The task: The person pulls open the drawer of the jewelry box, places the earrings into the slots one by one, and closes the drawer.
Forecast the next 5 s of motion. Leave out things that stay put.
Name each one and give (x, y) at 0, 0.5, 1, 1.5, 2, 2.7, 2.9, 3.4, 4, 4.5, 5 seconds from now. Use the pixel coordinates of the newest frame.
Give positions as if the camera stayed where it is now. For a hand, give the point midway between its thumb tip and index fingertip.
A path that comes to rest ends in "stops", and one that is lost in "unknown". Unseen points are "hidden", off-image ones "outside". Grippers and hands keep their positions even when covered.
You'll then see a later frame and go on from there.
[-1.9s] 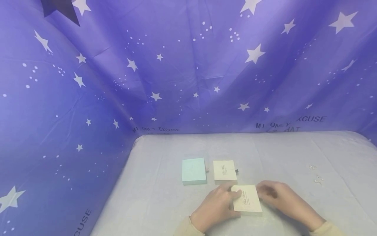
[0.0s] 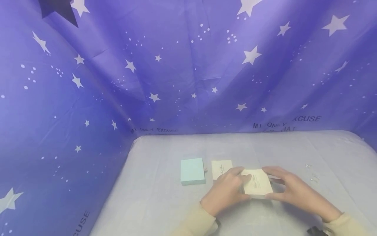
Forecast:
cream jewelry box with drawer: (257, 183) (260, 175) (260, 174) stops
cream jewelry box with drawer: (222, 169) (222, 169) (222, 169) (222, 169) (222, 169) (222, 169) (224, 171) (224, 171) (228, 170) (232, 176) (236, 187)
left hand: (256, 187) (261, 180) (261, 178) (263, 178) (258, 175) (235, 172) (230, 172) (228, 173) (232, 173) (236, 178) (241, 191)
right hand: (269, 184) (272, 176) (272, 174) (274, 174) (267, 170) (245, 171) (239, 171) (236, 172) (239, 173) (244, 179) (249, 191)

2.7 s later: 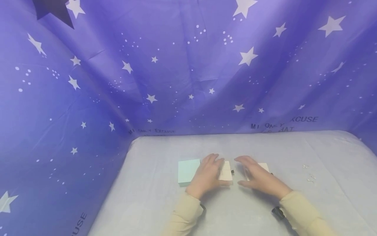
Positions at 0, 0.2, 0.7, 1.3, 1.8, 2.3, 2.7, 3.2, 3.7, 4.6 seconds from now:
cream jewelry box with drawer: (221, 172) (221, 172) (221, 172) (225, 171) (229, 177) (233, 188) (235, 196) (237, 201) stops
left hand: (232, 173) (228, 173) (226, 173) (229, 174) (233, 179) (238, 192) (240, 200) (242, 205) stops
right hand: (242, 171) (237, 172) (233, 173) (237, 174) (241, 180) (246, 192) (248, 199) (250, 206) (251, 207) (254, 204)

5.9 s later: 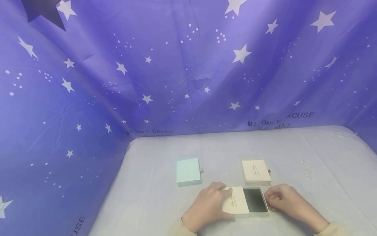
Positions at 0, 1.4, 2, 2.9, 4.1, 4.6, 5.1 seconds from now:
small pearl earring: (302, 163) hidden hidden hidden (300, 161) (295, 156) (286, 160)
right hand: (272, 202) (289, 169) (299, 160) (308, 164) (308, 162) (302, 159) (293, 162)

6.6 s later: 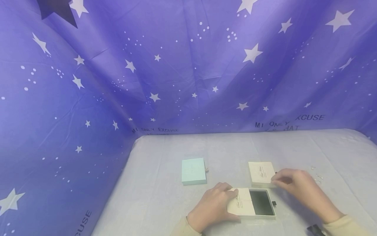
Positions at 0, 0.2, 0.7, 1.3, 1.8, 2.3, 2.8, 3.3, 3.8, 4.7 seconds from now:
small pearl earring: (272, 181) (269, 184) (266, 190) (262, 196) (261, 199) (261, 199) (261, 198) hidden hidden (261, 199)
right hand: (278, 184) (276, 188) (272, 194) (268, 200) (266, 203) (267, 203) (266, 202) (266, 201) (265, 202) (269, 192)

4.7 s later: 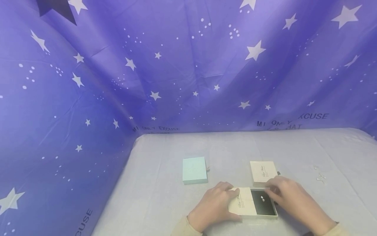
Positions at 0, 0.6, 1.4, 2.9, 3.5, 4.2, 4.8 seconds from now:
small pearl earring: (316, 167) (316, 167) hidden hidden (312, 166) (312, 167) (302, 168)
right hand: (271, 192) (291, 176) (309, 168) (320, 168) (322, 168) (321, 168) (309, 169)

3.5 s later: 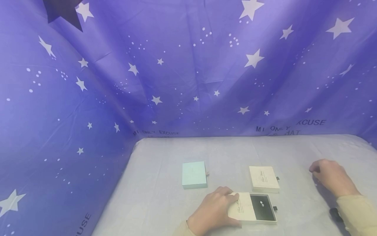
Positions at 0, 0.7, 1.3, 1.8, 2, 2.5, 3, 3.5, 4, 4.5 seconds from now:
small pearl earring: (310, 171) (311, 171) (300, 172) (291, 176) (287, 178) (277, 181) (269, 187) (263, 193) (256, 201) (254, 202)
right hand: (320, 172) (319, 172) (308, 174) (299, 179) (294, 180) (285, 185) (277, 190) (269, 197) (262, 202) (260, 205)

